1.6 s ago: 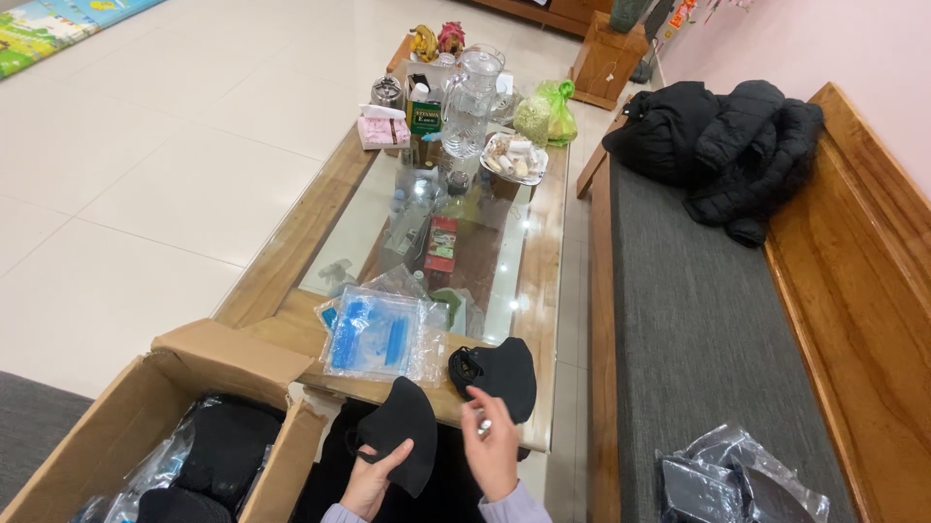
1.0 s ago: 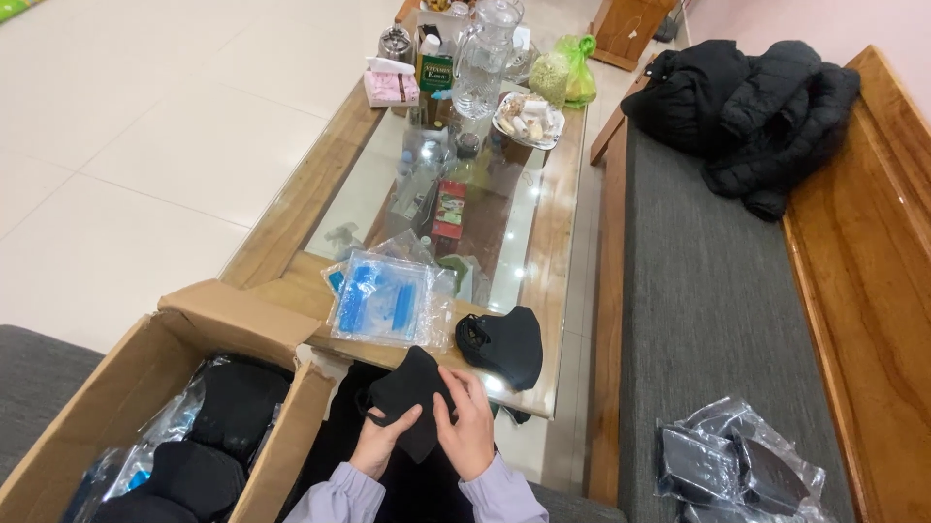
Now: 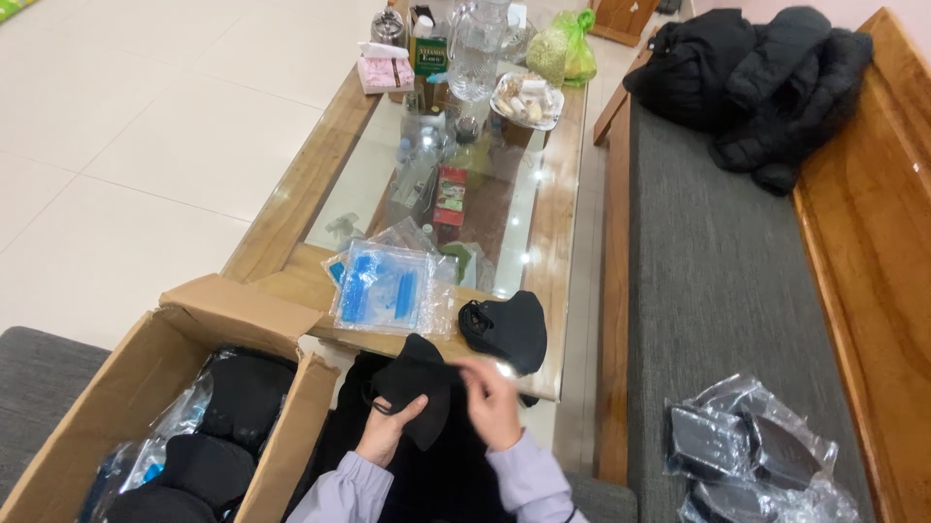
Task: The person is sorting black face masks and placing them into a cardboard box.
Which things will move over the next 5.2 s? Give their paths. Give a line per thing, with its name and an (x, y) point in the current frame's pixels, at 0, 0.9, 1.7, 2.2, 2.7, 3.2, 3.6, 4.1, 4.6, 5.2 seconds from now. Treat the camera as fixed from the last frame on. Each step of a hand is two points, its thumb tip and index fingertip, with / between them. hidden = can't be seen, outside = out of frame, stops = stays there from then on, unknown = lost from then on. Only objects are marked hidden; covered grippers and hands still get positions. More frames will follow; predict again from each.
black face mask: (423, 381) (510, 330) (513, 329) (513, 329) (513, 329) hidden hidden hidden hidden hidden
black face mask: hidden (413, 385) (419, 389) (417, 392) (440, 368) (518, 327) stops
black face mask: hidden hidden hidden hidden (416, 409) (413, 403) (415, 403) (415, 404) (418, 404) (456, 381)
left hand: (424, 399)/(421, 376) (418, 399)/(414, 375) (427, 406)/(427, 383) (421, 398)/(424, 389) (424, 402)/(425, 393) (419, 402)/(422, 395) (419, 402)/(422, 388) (421, 402)/(423, 389) (421, 403)/(425, 393) (415, 398)/(415, 394)
right hand: (470, 370)/(458, 360) (532, 346)/(545, 336) (440, 395)/(444, 368) (440, 391)/(441, 385) (469, 376)/(472, 364) (538, 346)/(550, 335) (535, 354)/(549, 333) (535, 353)/(538, 334) (446, 393)/(445, 381) (484, 368)/(487, 361)

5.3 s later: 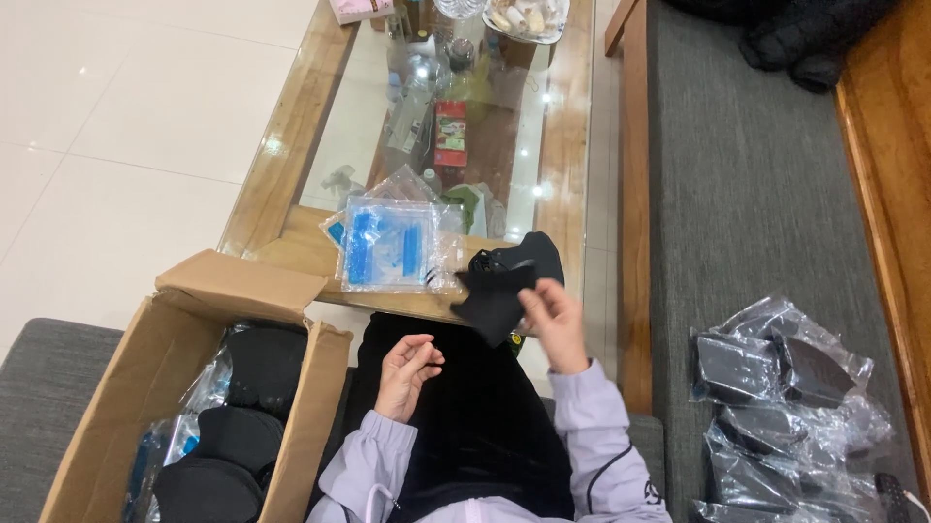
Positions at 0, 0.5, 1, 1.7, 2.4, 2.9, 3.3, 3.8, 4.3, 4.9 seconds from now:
stack of black face masks: (524, 261) (524, 261) (524, 261) (527, 295) (533, 287) (531, 291) (525, 292) (519, 292) (524, 297) (531, 304)
black face mask: (495, 301) (525, 271) (523, 271) hidden hidden hidden hidden hidden hidden hidden
left hand: (430, 345)/(432, 340) (431, 345)/(433, 337) (432, 348)/(435, 340) (508, 300)/(511, 245) (518, 302)/(540, 259) (515, 301)/(539, 253) (520, 304)/(523, 248) (517, 304)/(526, 265) (518, 309)/(531, 272) (516, 306)/(505, 258)
right hand: (523, 293)/(526, 290) (559, 261)/(560, 252) (530, 287)/(574, 261) (528, 299)/(544, 281) (530, 302)/(540, 277) (530, 303)/(543, 275) (531, 301)/(546, 273) (533, 307)/(542, 278) (535, 308)/(545, 278) (536, 307)/(545, 286)

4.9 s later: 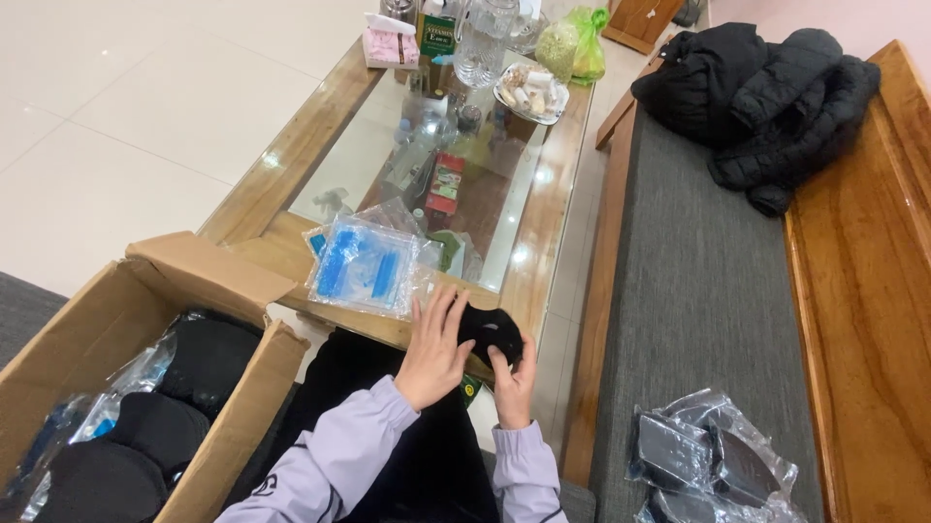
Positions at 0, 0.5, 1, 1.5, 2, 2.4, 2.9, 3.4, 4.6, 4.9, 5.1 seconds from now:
stack of black face masks: (484, 333) (455, 352) (468, 336) (486, 329) (483, 308) (427, 299) (425, 299) (428, 302) (459, 343) (450, 323) (452, 324)
clear plastic bag with blue strip: (375, 269) (375, 269) (375, 269) (375, 269) (380, 268) (376, 259) (379, 262) (384, 268) (434, 306) (438, 307) (441, 309)
left hand: (472, 339)/(469, 291) (456, 335)/(454, 306) (459, 313)/(451, 295) (407, 299)/(395, 283) (395, 291)/(392, 289) (388, 286)/(386, 283) (406, 304)/(407, 302) (349, 314)/(337, 299) (440, 336)/(439, 309) (459, 349)/(454, 323) (456, 352)/(456, 328)
right hand: (492, 346)/(504, 327) (464, 353)/(463, 329) (461, 339)/(473, 326) (483, 331)/(497, 321) (475, 308)/(493, 292) (418, 297)/(434, 292) (410, 288)/(423, 291) (418, 289)/(429, 290) (462, 338)/(469, 321) (462, 326)/(473, 305) (465, 321)/(471, 310)

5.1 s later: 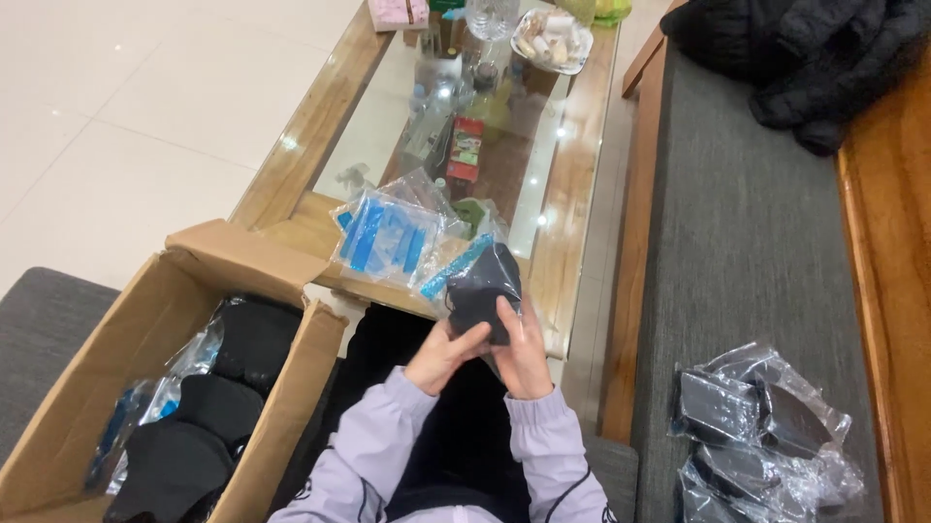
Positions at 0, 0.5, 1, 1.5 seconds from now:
stack of black face masks: (484, 293) (465, 330) (483, 315) (502, 306)
clear plastic bag with blue strip: (474, 280) (468, 316) (483, 302) (499, 293)
left hand: (491, 322)/(489, 297) (458, 326)/(457, 301) (463, 318)/(448, 276) (486, 310)/(486, 280)
right hand: (499, 291)/(504, 279) (495, 324)/(503, 297) (490, 330)/(521, 287) (499, 319)/(527, 279)

